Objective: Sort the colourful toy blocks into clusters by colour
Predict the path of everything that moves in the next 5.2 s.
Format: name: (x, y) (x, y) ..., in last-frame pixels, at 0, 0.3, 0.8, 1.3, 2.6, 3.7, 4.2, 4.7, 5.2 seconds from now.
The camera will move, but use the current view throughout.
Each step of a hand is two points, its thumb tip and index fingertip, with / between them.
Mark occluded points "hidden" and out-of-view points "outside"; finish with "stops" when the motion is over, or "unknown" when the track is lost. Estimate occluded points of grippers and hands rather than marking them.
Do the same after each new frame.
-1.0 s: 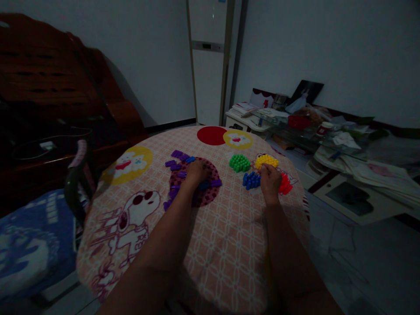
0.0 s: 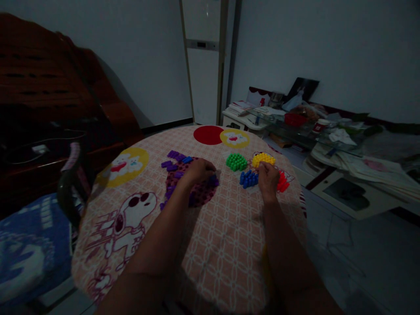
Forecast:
blue toy block: (213, 179) (232, 182) (244, 173) (247, 173) hidden hidden hidden hidden hidden
blue toy block: (187, 160) (187, 160) (187, 160) (187, 160) (191, 162) (244, 171) (248, 172) hidden hidden
left hand: (211, 174)/(215, 173) (231, 177)/(233, 176) (242, 165)/(245, 164) (245, 169)/(247, 171) (192, 165)/(191, 160) (260, 182)/(259, 181) (245, 173)/(247, 168) (192, 176)/(191, 174) (197, 175)/(198, 173)
right hand: (262, 165)/(256, 166) (262, 165)/(257, 165) (263, 165)/(257, 165) (263, 165)/(257, 165) (267, 163)/(260, 166) (272, 163)/(264, 168) (271, 163)/(264, 168) stops

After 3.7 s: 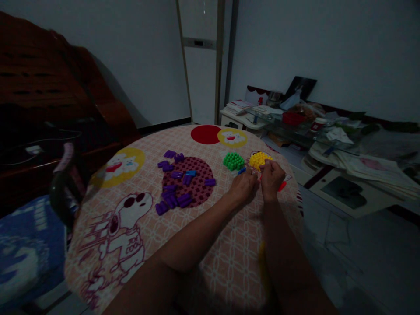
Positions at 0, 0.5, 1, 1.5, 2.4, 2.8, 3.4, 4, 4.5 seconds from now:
blue toy block: (190, 173) (190, 173) (194, 172) (199, 173) (245, 172) (248, 175) hidden hidden hidden
purple toy block: (170, 154) (170, 154) (170, 154) (170, 154) (170, 154) (170, 154) (176, 154) (180, 154) hidden
left hand: (257, 181)/(256, 181) (242, 172)/(244, 167) (188, 176)/(188, 174) (194, 175)/(194, 173) (247, 186)/(247, 184) (244, 179)/(243, 176) (180, 159)/(181, 158) (183, 153)/(177, 150) (184, 177)/(185, 175)
right hand: (269, 162)/(261, 168) (268, 162)/(261, 167) (266, 162)/(259, 167) (265, 162)/(259, 167) (266, 162)/(259, 168) (266, 161)/(259, 167) (224, 183)/(220, 184) (225, 200)/(224, 204) (224, 199)/(224, 202)

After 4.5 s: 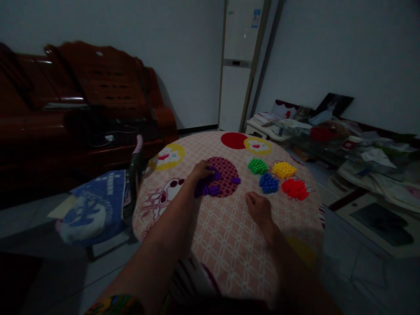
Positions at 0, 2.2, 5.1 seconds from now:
left hand: (213, 172)/(214, 171) (195, 174)/(197, 172) (275, 204)/(270, 201)
right hand: (247, 196)/(246, 200) (283, 194)/(285, 193) (295, 195)/(284, 197)

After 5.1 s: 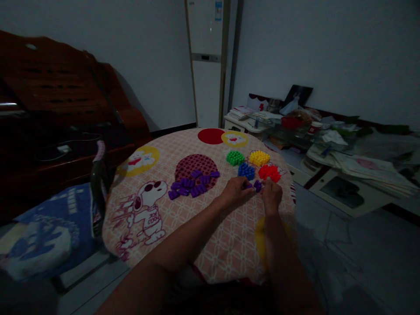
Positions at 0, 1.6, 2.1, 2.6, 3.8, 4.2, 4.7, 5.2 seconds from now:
purple toy block: hidden hidden (198, 168) (246, 185) (251, 187) stops
purple toy block: hidden hidden hidden (205, 180) (205, 180) (205, 180) (205, 180) (209, 171)
left hand: (253, 191)/(248, 189) (197, 170)/(194, 168) (201, 172)/(201, 169) (247, 191)/(247, 188) (251, 195)/(252, 187) (255, 195)/(255, 187) (230, 175)/(233, 170) (211, 174)/(211, 170)

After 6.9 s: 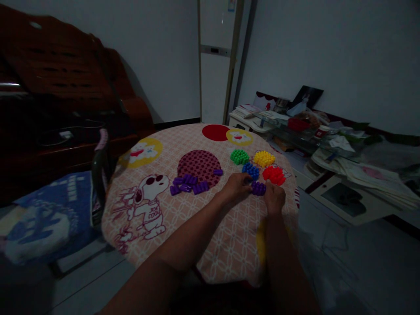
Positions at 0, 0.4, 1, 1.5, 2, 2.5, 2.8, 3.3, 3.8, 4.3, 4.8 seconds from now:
purple toy block: hidden hidden hidden hidden (200, 172) (246, 181) (249, 183) (248, 184) stops
left hand: (249, 189)/(251, 181) (202, 190)/(205, 184) (179, 177)/(175, 177) (198, 175)/(202, 172) (204, 178)/(201, 177) (241, 182)/(241, 180) (244, 185)/(246, 182) (244, 189)/(244, 186) (244, 193)/(246, 189) (244, 192)/(248, 188) (234, 183)/(237, 178)

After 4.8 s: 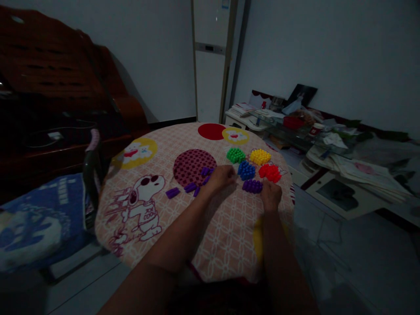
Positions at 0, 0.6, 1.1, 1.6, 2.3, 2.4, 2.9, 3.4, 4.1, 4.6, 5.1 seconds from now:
purple toy block: (206, 176) (206, 170) (248, 185) (253, 187) (252, 185) (247, 185) hidden hidden hidden hidden hidden
purple toy block: (212, 182) (212, 182) (212, 182) (212, 182) (212, 182) (212, 182) (214, 179) (239, 189) (244, 187) (248, 188) (250, 188)
left hand: (231, 181)/(234, 177) (209, 175)/(213, 175) (245, 192)/(246, 190) (253, 195)/(254, 194) (250, 189)/(248, 188) (234, 178)/(234, 177) (213, 183)/(215, 179) (240, 198)/(241, 187) (245, 194)/(244, 190) (245, 193)/(246, 190) (249, 196)/(247, 188)

